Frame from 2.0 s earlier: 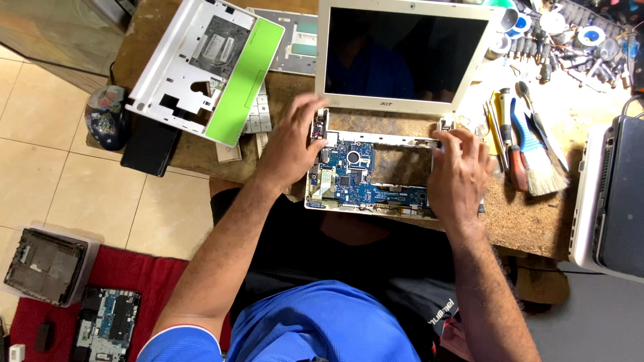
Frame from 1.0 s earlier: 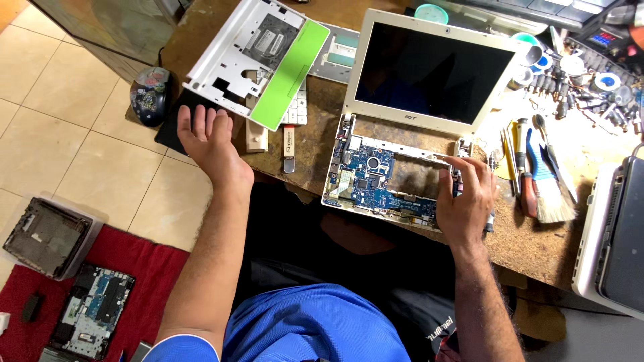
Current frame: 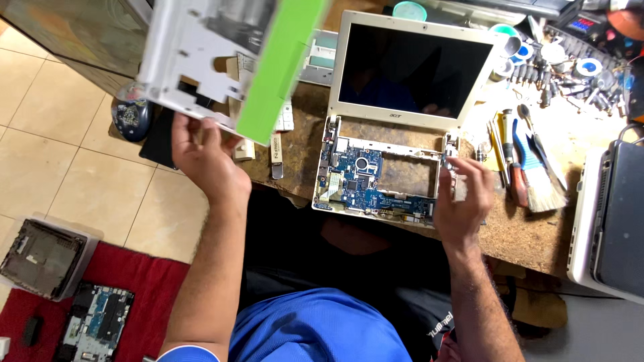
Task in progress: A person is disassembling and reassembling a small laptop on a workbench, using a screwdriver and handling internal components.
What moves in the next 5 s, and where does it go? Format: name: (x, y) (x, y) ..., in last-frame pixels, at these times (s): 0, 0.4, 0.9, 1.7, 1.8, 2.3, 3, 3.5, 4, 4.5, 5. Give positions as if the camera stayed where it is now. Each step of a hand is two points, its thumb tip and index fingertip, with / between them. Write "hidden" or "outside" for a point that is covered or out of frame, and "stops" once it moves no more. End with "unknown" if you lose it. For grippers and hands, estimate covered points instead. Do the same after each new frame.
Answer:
small white and green Acer laptop: (392, 129) (392, 129) (392, 129) (392, 129) (392, 129) (392, 129) (392, 129) (392, 129) (392, 129) (397, 123) (407, 126)
white top cover with green palm rest: (229, 50) (397, 160) (395, 174) (388, 171) stops
left hand: (207, 119)/(185, 105) (314, 161)/(317, 145) (323, 164)/(322, 144) (320, 159)/(323, 137) (319, 160)/(323, 138) (322, 161)/(326, 138) (368, 156)/(360, 124) (400, 176)/(393, 139) (391, 164)/(391, 140) (338, 131)/(329, 119) (324, 121)/(323, 114)
right hand: (446, 166)/(448, 157) (493, 220)/(487, 185) (462, 212)/(476, 190) (446, 213)/(466, 192) (445, 212)/(465, 192) (448, 200)/(460, 181) (436, 192)/(457, 170) (408, 166)/(431, 141) (460, 140)/(459, 133) (461, 144)/(461, 132) (484, 140)/(489, 121)

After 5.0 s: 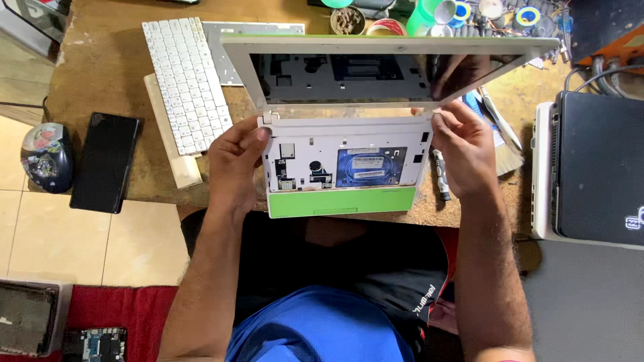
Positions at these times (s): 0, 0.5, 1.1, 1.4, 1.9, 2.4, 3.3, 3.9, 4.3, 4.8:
small white and green Acer laptop: (352, 119) (346, 119) (343, 119) (344, 121) (341, 129) stops
left hand: (263, 131)/(261, 122) (273, 131)/(268, 126) (307, 166)/(289, 152) (300, 218)/(312, 208) (301, 200)/(312, 190) (344, 199)/(347, 191) (332, 196)/(335, 199) (340, 196)/(339, 200) stops
right hand: (433, 117)/(434, 96) (408, 123)/(414, 106) (396, 136)/(417, 112) (360, 225)/(361, 209) (364, 204)/(368, 195) (362, 195)/(366, 194) (386, 194)/(403, 203) (401, 185)/(398, 197) (382, 191)/(375, 201) (356, 199)/(367, 200)

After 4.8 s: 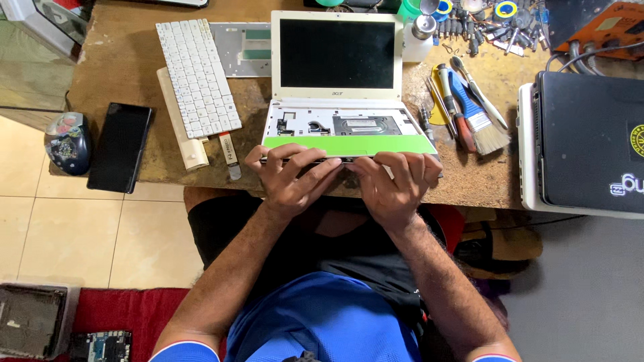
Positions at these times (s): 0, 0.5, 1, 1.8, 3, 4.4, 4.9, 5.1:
white top cover with green palm rest: (343, 129) (344, 127) (345, 125) (345, 125) (342, 135) (327, 150) stops
white laptop keyboard: (197, 78) (197, 78) (197, 78) (197, 78) (197, 78) (197, 78) (193, 70) (172, 48)
left hand: (339, 163)/(337, 163) (340, 158)/(337, 161) (343, 160)/(339, 160) (339, 157)/(338, 162) (323, 170)/(325, 169) (256, 105)/(249, 92) (164, 37)/(162, 52) (136, 15)/(140, 17)
right hand: (350, 161)/(360, 163) (350, 163)/(360, 164) (349, 154)/(363, 168) (358, 155)/(355, 161) (374, 166)/(374, 167) (343, 146)/(358, 114) (353, 147)/(364, 112) (361, 141)/(371, 110)

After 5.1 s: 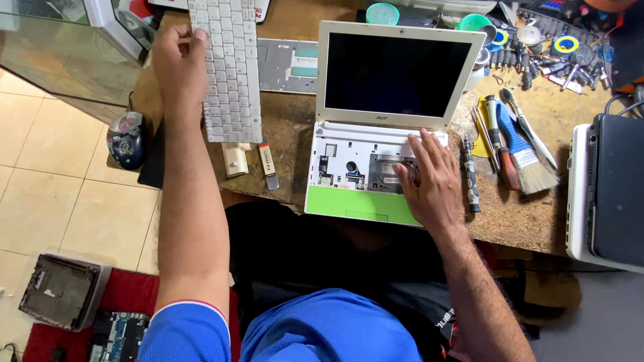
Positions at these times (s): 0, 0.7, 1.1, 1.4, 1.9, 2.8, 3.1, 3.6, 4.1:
white laptop keyboard: (227, 62) (388, 161) (379, 160) (375, 161) (370, 165) (371, 165) (371, 165) (372, 166) (376, 166)
left hand: (200, 31)/(203, 33) (390, 135)/(391, 124) (325, 148)/(323, 127) (321, 145)/(319, 129) (319, 151)/(317, 133) (332, 166)/(336, 149) (335, 166)/(338, 148) (336, 168)/(338, 148) (378, 202)/(370, 152)
right hand: (397, 166)/(411, 135) (442, 155)/(469, 127) (438, 157)/(452, 126) (435, 159)/(439, 132) (431, 158)/(422, 144) (418, 159)/(416, 151) (352, 159)/(349, 148) (420, 175)/(418, 157) (427, 82)/(443, 39)

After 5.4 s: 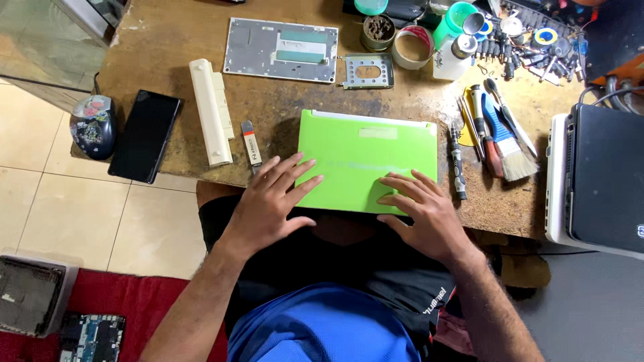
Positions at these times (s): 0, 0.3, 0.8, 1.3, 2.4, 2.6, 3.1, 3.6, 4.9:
small white and green Acer laptop: (367, 163) (367, 163) (386, 105) (360, 152) stops
metal hard drive caddy: (366, 71) (366, 71) (366, 71) (366, 71) (364, 68) (378, 38) (386, 147) stops
left hand: (314, 225)/(322, 179) (302, 193)/(317, 178) (311, 69)/(306, 57) (310, 106)/(295, 112) (377, 146)/(368, 128) (377, 145)/(370, 122) (354, 127)/(360, 117) (361, 147)/(361, 133) (360, 148)/(362, 137)
right hand: (380, 218)/(381, 204) (400, 221)/(403, 186) (459, 108)/(476, 81) (421, 142)/(421, 142) (374, 87)/(376, 82) (389, 65)/(393, 67) (391, 127)/(381, 127) (388, 147)/(388, 140) (379, 172)/(387, 165)

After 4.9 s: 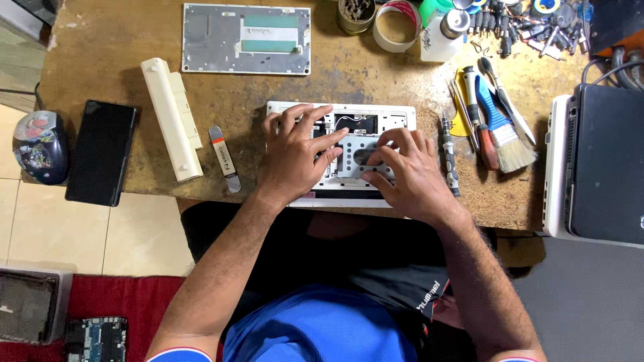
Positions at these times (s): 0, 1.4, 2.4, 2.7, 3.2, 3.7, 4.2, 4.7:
right hand: (364, 176)/(372, 167) (363, 174)/(373, 165) (367, 173)/(364, 166) (372, 173)/(363, 164) (358, 177)/(353, 164) (356, 176)/(355, 164) (347, 175)/(353, 156) (351, 177)/(355, 154)

